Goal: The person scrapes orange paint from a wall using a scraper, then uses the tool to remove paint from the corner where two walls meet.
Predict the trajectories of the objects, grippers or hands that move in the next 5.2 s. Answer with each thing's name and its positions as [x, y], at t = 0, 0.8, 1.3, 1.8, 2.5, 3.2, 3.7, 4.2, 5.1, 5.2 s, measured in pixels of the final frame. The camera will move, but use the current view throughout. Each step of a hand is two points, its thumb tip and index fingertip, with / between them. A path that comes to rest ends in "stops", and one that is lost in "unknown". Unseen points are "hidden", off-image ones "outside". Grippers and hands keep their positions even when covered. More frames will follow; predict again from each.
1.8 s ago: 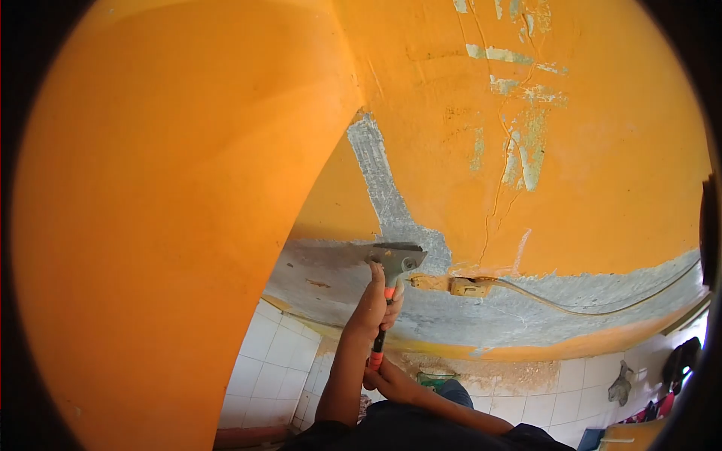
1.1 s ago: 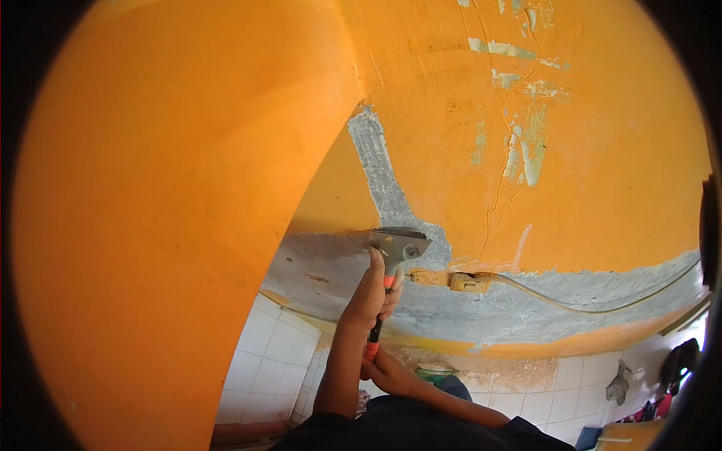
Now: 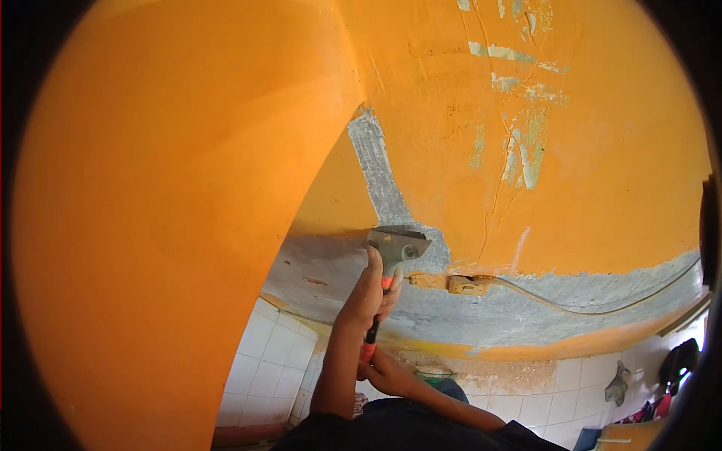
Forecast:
left hand: [367, 250]/[389, 291] [369, 250]/[392, 291] [370, 253]/[398, 290] [374, 246]/[406, 270] [372, 245]/[406, 270] [369, 248]/[403, 275] [369, 245]/[403, 271] stops
right hand: [359, 365]/[359, 362] [363, 366]/[364, 363] [366, 365]/[369, 364] [367, 368]/[370, 367] [371, 363]/[373, 362] [365, 369]/[369, 366] [367, 364]/[373, 361] [366, 366]/[370, 364] [378, 362]/[384, 361] [380, 363]/[385, 363]

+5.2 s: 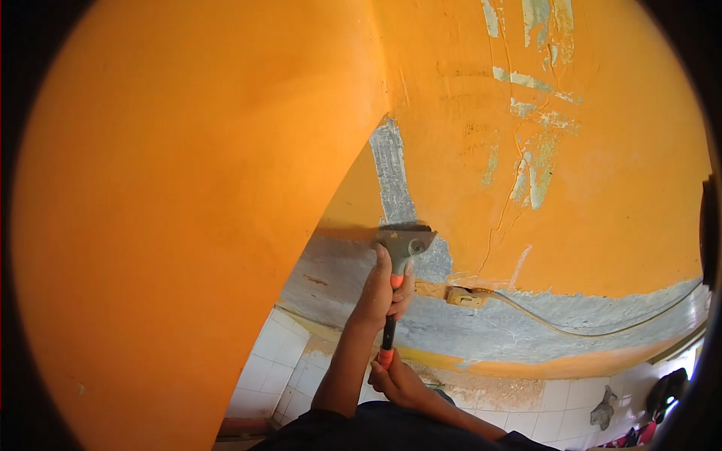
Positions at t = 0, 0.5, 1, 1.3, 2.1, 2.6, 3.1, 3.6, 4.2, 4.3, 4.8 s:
metal scraper with black and orange handle: [396, 282] [400, 283] [398, 285] [396, 281] [394, 271] [397, 278] [391, 271] [387, 265] [389, 263] [386, 266] [388, 257]
left hand: [374, 243]/[407, 272] [378, 244]/[411, 276] [376, 246]/[407, 280] [373, 242]/[404, 276] [372, 233]/[408, 267] [377, 247]/[412, 265] [372, 241]/[401, 269] [366, 232]/[398, 262] [369, 230]/[400, 262] [369, 232]/[399, 262] [365, 225]/[400, 256]
right hand: [374, 365]/[379, 365] [377, 367]/[382, 365] [374, 370]/[378, 370] [369, 366]/[374, 368] [365, 365]/[365, 366] [373, 366]/[373, 366] [363, 365]/[368, 363] [354, 364]/[363, 358] stops

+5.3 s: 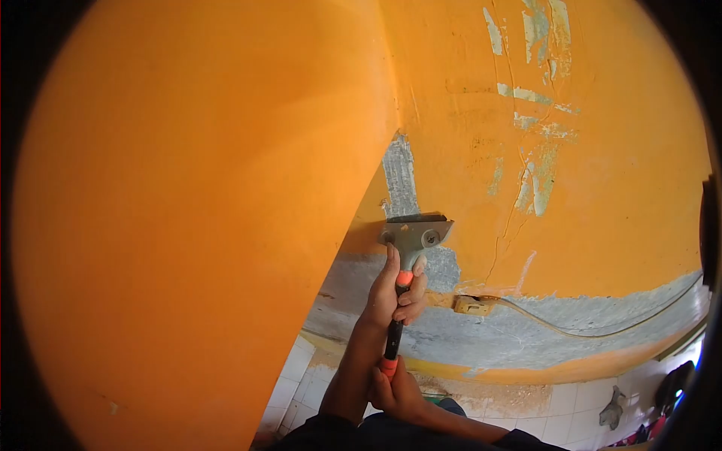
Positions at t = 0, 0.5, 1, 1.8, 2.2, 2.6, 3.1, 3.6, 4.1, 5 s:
metal scraper with black and orange handle: [404, 278] [396, 262] [398, 257] [398, 267] [393, 247] [396, 252] [396, 240] [401, 249] [398, 236] [400, 245]
left hand: [384, 247]/[417, 275] [376, 230]/[409, 256] [374, 222]/[412, 253] [373, 228]/[409, 256] [369, 211]/[408, 243] [372, 216]/[411, 249] [370, 199]/[412, 233] [376, 205]/[416, 237] [377, 200]/[415, 230] [378, 206]/[417, 238]
right hand: [372, 372]/[381, 368] [372, 369]/[382, 361] [367, 369]/[377, 363] [366, 372]/[375, 366] [359, 366]/[372, 358] [357, 368]/[368, 362] [361, 364]/[374, 357] [370, 369]/[380, 361] [365, 363]/[378, 355] [371, 362]/[380, 356]

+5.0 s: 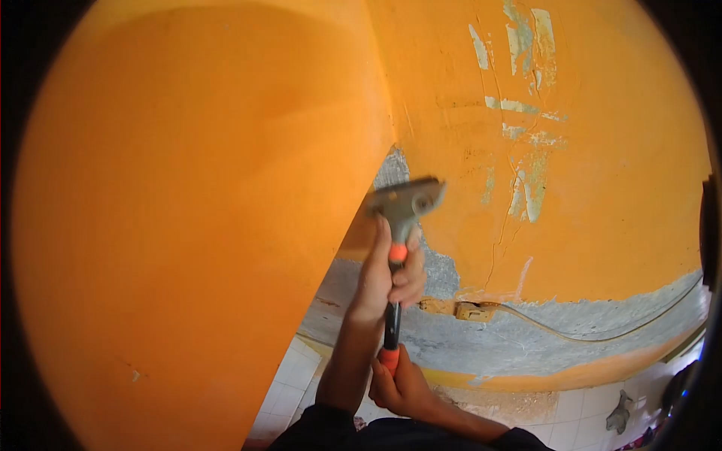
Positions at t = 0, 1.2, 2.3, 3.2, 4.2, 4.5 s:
metal scraper with black and orange handle: [398, 253] [428, 290] [430, 315] [406, 297] [404, 290] [403, 287]
left hand: [377, 216]/[413, 245] [412, 273]/[438, 284] [428, 291]/[438, 295] [394, 281]/[417, 292] [390, 269]/[414, 281] [389, 267]/[413, 278]
right hand: [372, 365]/[381, 360] [433, 367]/[429, 367] [448, 371]/[435, 377] [409, 372]/[403, 381] stops

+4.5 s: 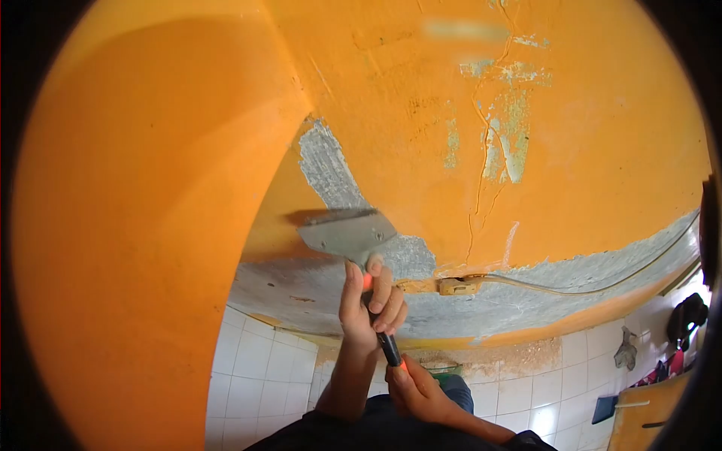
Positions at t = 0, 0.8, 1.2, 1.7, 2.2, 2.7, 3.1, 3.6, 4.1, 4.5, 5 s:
metal scraper with black and orange handle: [368, 283] [357, 272] [367, 282] [364, 280] [360, 276] [353, 270] [336, 260] [344, 271] [346, 274] [339, 261] [334, 258]
left hand: [344, 266]/[376, 275] [333, 259]/[368, 264] [343, 263]/[377, 270] [334, 260]/[369, 265] [333, 257]/[367, 261] [322, 252]/[357, 256] [314, 240]/[340, 250] [321, 247]/[346, 262] [322, 249]/[345, 266] [313, 237]/[335, 253] [309, 232]/[335, 252]
right hand: [399, 373]/[394, 382] [396, 378]/[390, 388] [399, 380]/[393, 391] [399, 382]/[389, 396] [398, 378]/[390, 394] [398, 382]/[391, 398] [388, 377]/[378, 392] [382, 380]/[367, 391] [377, 380]/[365, 395] [383, 374]/[374, 387] [384, 373]/[376, 390]

